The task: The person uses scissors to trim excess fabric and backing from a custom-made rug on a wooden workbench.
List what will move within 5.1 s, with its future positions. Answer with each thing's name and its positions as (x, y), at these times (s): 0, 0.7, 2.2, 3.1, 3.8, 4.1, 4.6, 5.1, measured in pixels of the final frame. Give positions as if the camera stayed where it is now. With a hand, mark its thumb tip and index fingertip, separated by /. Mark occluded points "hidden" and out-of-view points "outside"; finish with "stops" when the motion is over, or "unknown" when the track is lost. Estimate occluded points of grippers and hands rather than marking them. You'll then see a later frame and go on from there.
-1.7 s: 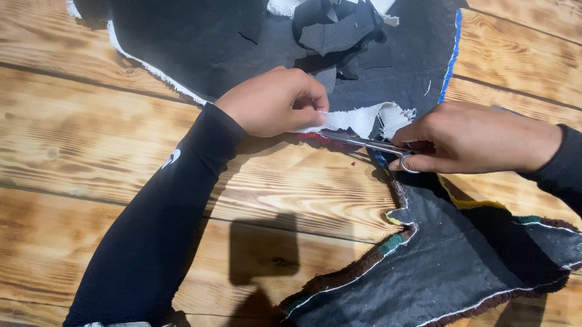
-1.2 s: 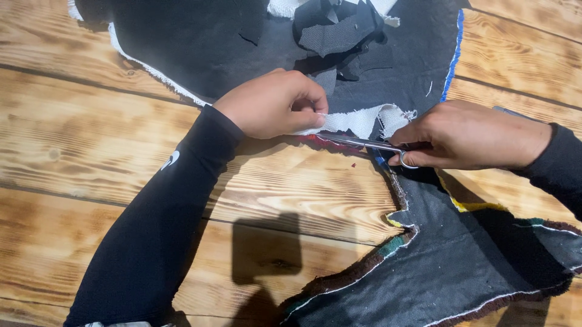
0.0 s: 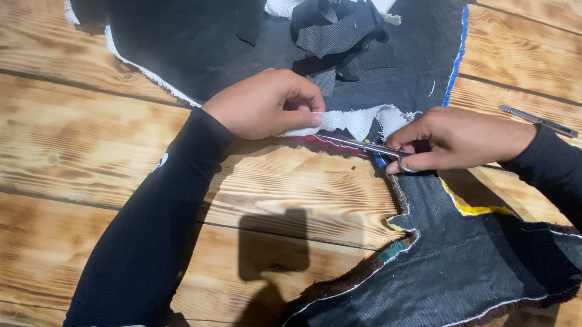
right hand: (391, 179)/(390, 168) (390, 173)/(383, 160) (387, 176)/(385, 164) (386, 179)/(376, 163) (385, 181)/(370, 167) (385, 183)/(374, 171) stops

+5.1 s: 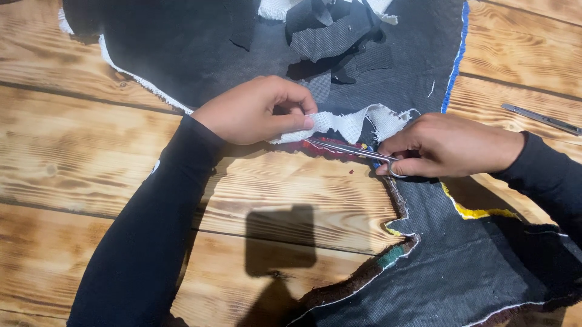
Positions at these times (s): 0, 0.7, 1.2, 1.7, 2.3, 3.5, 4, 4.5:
metal scissors: (364, 153) (365, 154) (375, 162) (390, 156) (412, 108) (400, 171) (387, 171) (378, 175)
white fabric strip: (346, 124) (349, 125) (355, 134) (350, 140) (354, 115) (369, 143) (366, 145) (364, 146)
left hand: (314, 125)/(311, 123) (316, 127)/(313, 125) (318, 154)/(307, 142) (305, 140)/(307, 141) (336, 165)/(319, 140) (324, 183)/(331, 172) (324, 184)/(329, 174) (323, 185)/(326, 176)
right hand: (390, 177)/(380, 169) (385, 181)/(374, 172) (387, 191)/(385, 181) (403, 178)/(409, 169) (431, 136)/(440, 132) (422, 197)/(446, 199) (410, 192)/(441, 200) (399, 195)/(415, 211)

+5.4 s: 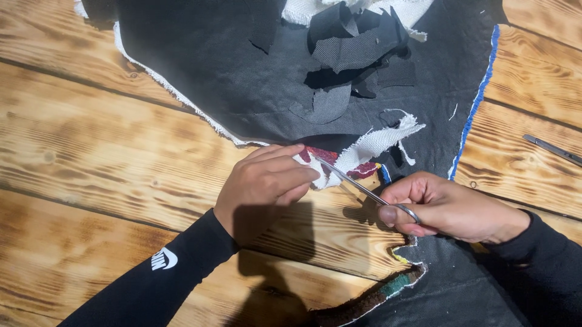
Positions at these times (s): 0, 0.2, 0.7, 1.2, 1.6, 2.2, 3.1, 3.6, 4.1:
left hand: (310, 186)/(313, 177) (308, 185)/(313, 178) (309, 185)/(311, 178) (310, 186)/(311, 178) (310, 186)/(309, 180) (296, 181)/(291, 182) (308, 184)/(293, 182) (307, 184)/(291, 185) (307, 182)/(307, 178)
right hand: (385, 212)/(393, 231) (379, 213)/(396, 234) (379, 212)/(401, 233) (378, 211)/(393, 234) (384, 211)/(401, 232) (387, 207)/(405, 230) (375, 207)/(394, 232) (371, 213)/(395, 236) (386, 208)/(397, 236)

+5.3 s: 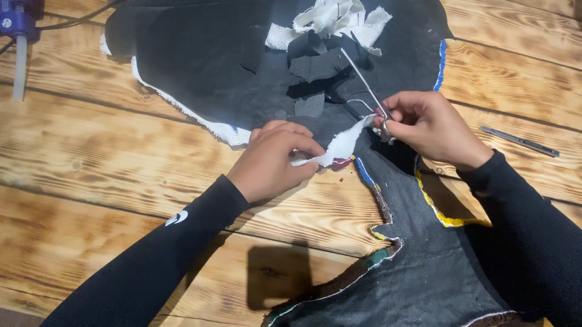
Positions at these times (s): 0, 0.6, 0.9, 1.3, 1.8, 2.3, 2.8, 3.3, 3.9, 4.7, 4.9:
metal scissors: (371, 93) (357, 169) (349, 173) (345, 166) (346, 179) (345, 187) (348, 188) (351, 187) (349, 184) stops
white fabric strip: (342, 145) (323, 231) (320, 231) (319, 232) (314, 221) (319, 219) stops
left hand: (316, 168)/(319, 158) (287, 185)/(292, 182) (288, 177)/(289, 170) (284, 172)/(287, 161) (285, 171)/(276, 161) (296, 183)/(300, 172) (300, 187)/(306, 176) stops
right hand: (380, 128)/(376, 110) (378, 199)/(361, 193) (359, 206)/(367, 210) (354, 199)/(354, 196) (353, 205)/(381, 219) (353, 210)/(373, 229) (356, 209)/(385, 227) (361, 208)/(391, 216) (358, 202)/(393, 215) stops

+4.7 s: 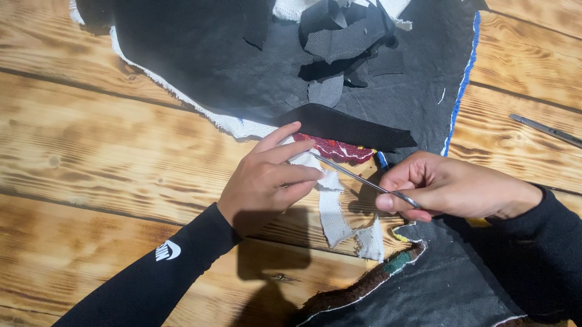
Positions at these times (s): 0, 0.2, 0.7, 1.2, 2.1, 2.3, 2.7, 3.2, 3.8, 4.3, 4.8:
metal scissors: (367, 183) (367, 183) (366, 181) (365, 181) (366, 180) (367, 182) (370, 185) (347, 222) (334, 219) (327, 209) (325, 207)
white fabric strip: (333, 218) (332, 218) (332, 217) (332, 217) (332, 216) (333, 215) (327, 206) (329, 198) stops
left hand: (310, 186)/(317, 175) (310, 186)/(317, 175) (302, 182)/(304, 175) (301, 183)/(306, 174) (295, 179)/(295, 173) (292, 176)/(295, 168) (302, 126)/(315, 120) (312, 158)/(325, 156) (311, 153)/(313, 155) (312, 148)/(314, 151) (310, 147)/(311, 151)
right hand: (378, 201)/(417, 220) (377, 203)/(417, 220) (378, 200)/(414, 219) (377, 200)/(415, 218) (383, 199)/(415, 221) (382, 202)/(414, 226) (373, 211)/(399, 237) (351, 269)/(355, 275) (338, 258)/(340, 269) (318, 246)/(347, 266) (319, 247)/(319, 255)

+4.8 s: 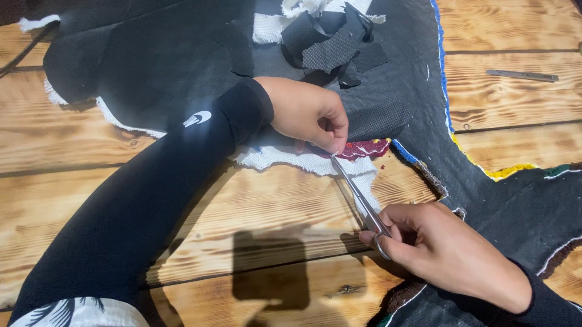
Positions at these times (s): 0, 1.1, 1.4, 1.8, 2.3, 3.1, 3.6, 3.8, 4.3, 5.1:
metal scissors: (364, 203) (365, 200) (366, 203) (366, 201) (368, 199) (374, 199) (373, 196) (376, 195) (384, 189) (383, 189)
right hand: (376, 240)/(375, 248) (381, 238)/(373, 245) (381, 238)/(386, 247) (380, 236)/(409, 242) (383, 233)/(413, 235) (394, 233)/(428, 235) (387, 226)/(422, 231) (389, 227)/(389, 235) (405, 226)/(436, 220) (402, 223)/(423, 232)

